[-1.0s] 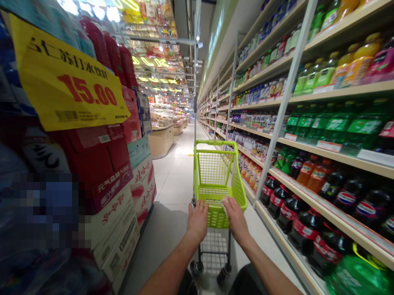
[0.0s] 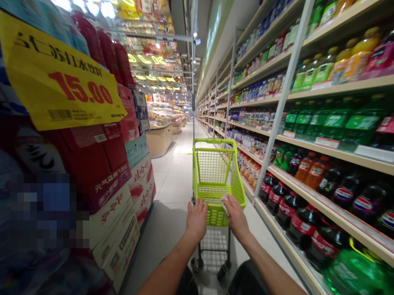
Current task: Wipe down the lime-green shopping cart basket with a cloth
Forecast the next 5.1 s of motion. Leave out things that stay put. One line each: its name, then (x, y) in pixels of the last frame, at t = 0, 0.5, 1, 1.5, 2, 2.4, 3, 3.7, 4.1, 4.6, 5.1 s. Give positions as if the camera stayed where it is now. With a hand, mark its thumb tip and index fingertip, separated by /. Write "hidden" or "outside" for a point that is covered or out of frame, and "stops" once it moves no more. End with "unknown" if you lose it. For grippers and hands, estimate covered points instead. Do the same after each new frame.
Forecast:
lime-green shopping cart: (218, 185) (217, 185) (218, 185) (217, 184) (217, 186) (218, 186) (218, 185) (220, 181) (216, 175) (211, 175) (213, 179)
small white cloth: (225, 202) (223, 200) (226, 199) (228, 200) (236, 202) (223, 204) (230, 203) (234, 203) (237, 190) (232, 193) (240, 201)
left hand: (204, 215)/(207, 202) (202, 216)/(207, 202) (203, 214)/(208, 201) (203, 212)/(207, 201) (201, 214)/(207, 202) (198, 217)/(205, 202) (188, 215)/(196, 199) (205, 200)/(208, 201) (213, 195)/(215, 196) (215, 190)/(217, 185) (215, 194)/(221, 182)
right hand: (232, 212)/(223, 199) (231, 210)/(222, 197) (234, 210)/(224, 197) (232, 208)/(224, 196) (241, 208)/(233, 197) (230, 209)/(222, 198) (233, 208)/(226, 195) (239, 207)/(232, 194) (241, 195)/(232, 185) (238, 200)/(230, 189) (248, 213)/(239, 201)

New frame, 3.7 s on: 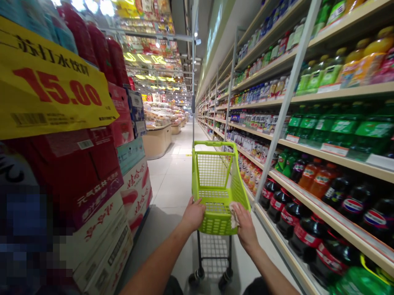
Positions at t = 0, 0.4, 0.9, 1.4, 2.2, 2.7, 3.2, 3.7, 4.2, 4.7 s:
lime-green shopping cart: (219, 190) (215, 183) (209, 184) (212, 188) (214, 188) (216, 190) stops
small white cloth: (233, 216) (237, 200) (232, 204) (240, 214) (232, 198) (251, 199) (231, 191) (206, 184) (214, 187) (228, 189)
left hand: (202, 213)/(205, 212) (211, 206)/(213, 207) (214, 201)/(215, 195) (213, 205)/(220, 191) (204, 204)/(209, 186) (204, 199)/(207, 184) (194, 195)/(198, 180) (173, 184)/(175, 170) (178, 186)/(181, 170) (196, 192)/(199, 180)
right hand: (239, 220)/(232, 205) (241, 206)/(232, 194) (238, 212)/(229, 199) (250, 228)/(240, 214) (242, 214)/(233, 199) (251, 209)/(244, 195) (235, 201)/(227, 187) (210, 190)/(204, 179) (212, 187)/(206, 181) (229, 196)/(222, 187)

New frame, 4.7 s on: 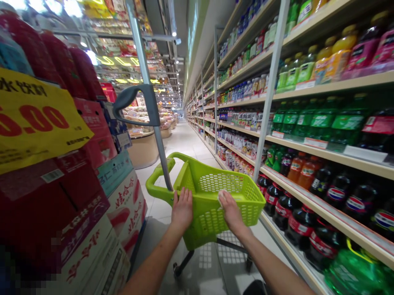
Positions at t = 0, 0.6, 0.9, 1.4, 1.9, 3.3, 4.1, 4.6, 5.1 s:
small white cloth: (222, 196) (234, 198) (262, 202) (254, 199) (249, 197) (242, 198) (219, 199) (216, 199) (187, 196)
left hand: (189, 206)/(191, 192) (195, 209)/(200, 194) (195, 210)/(200, 195) (196, 211)/(201, 195) (198, 212)/(202, 195) (199, 211)/(203, 195) (201, 212)/(203, 196) (197, 216)/(203, 200) (168, 202)/(169, 187)
right hand: (223, 204)/(216, 195) (241, 208)/(231, 199) (261, 208)/(253, 198) (256, 208)/(247, 197) (248, 209)/(240, 197) (246, 207)/(237, 195) (228, 208)/(218, 195) (223, 209)/(213, 196) (190, 203)/(183, 191)

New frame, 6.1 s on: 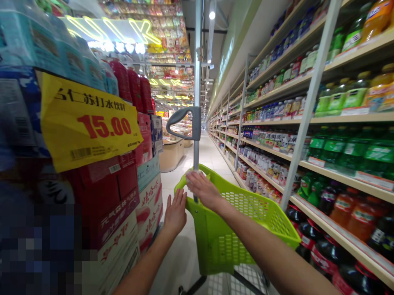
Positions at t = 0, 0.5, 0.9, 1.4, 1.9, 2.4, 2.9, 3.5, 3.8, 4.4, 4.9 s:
small white cloth: (190, 178) (189, 176) (192, 154) (193, 156) (193, 154) (192, 170) (195, 189) (196, 178) (200, 229) (205, 240) (213, 243)
right hand: (192, 190)/(186, 184) (194, 186)/(186, 179) (196, 168)/(188, 161) (199, 170)/(190, 162) (199, 167)/(190, 159) (200, 180)/(189, 173) (204, 196)/(193, 191) (204, 191)/(194, 183) (204, 238)/(195, 229) (208, 246)/(198, 235) (216, 248)/(208, 237)

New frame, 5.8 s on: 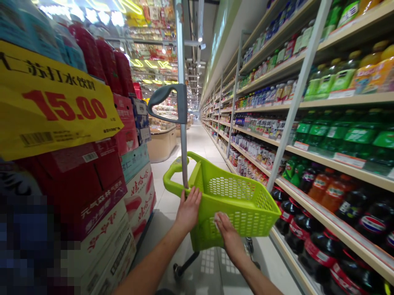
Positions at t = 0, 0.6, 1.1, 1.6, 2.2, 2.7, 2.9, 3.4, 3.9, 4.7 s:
small white cloth: (217, 220) (220, 217) (229, 228) (237, 230) (247, 217) (257, 223) (259, 237) (272, 232) (253, 215) (237, 227)
left hand: (196, 207)/(201, 193) (187, 206)/(193, 191) (205, 215)/(209, 199) (210, 215)/(211, 200) (225, 223)/(226, 207) (228, 224)/(230, 208) (230, 226)/(231, 209) (230, 227)/(231, 209) (229, 226)/(231, 209) (217, 220)/(220, 204)
right hand: (225, 226)/(215, 215) (228, 227)/(219, 215) (237, 240)/(226, 227) (246, 240)/(236, 227) (260, 238)/(249, 221) (270, 244)/(258, 225) (273, 251)/(258, 231) (282, 247)/(271, 229) (263, 229)/(254, 210) (246, 238)/(235, 224)

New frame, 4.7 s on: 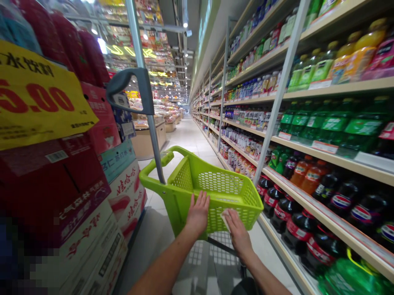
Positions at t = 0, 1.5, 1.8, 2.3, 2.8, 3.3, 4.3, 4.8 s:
small white cloth: (225, 216) (204, 209) (193, 197) (189, 199) (177, 198) (164, 192) (189, 190) (205, 196)
left hand: (205, 212)/(208, 196) (185, 208)/(190, 191) (183, 207)/(188, 191) (173, 206)/(178, 189) (161, 204)/(166, 186) (148, 198)/(154, 180) (158, 195)/(158, 178) (158, 199)/(159, 179)
right hand: (233, 225)/(223, 213) (208, 218)/(200, 209) (200, 207)/(191, 197) (197, 210)/(188, 201) (185, 209)/(175, 201) (171, 203)/(162, 194) (197, 199)/(187, 187) (212, 207)/(202, 195)

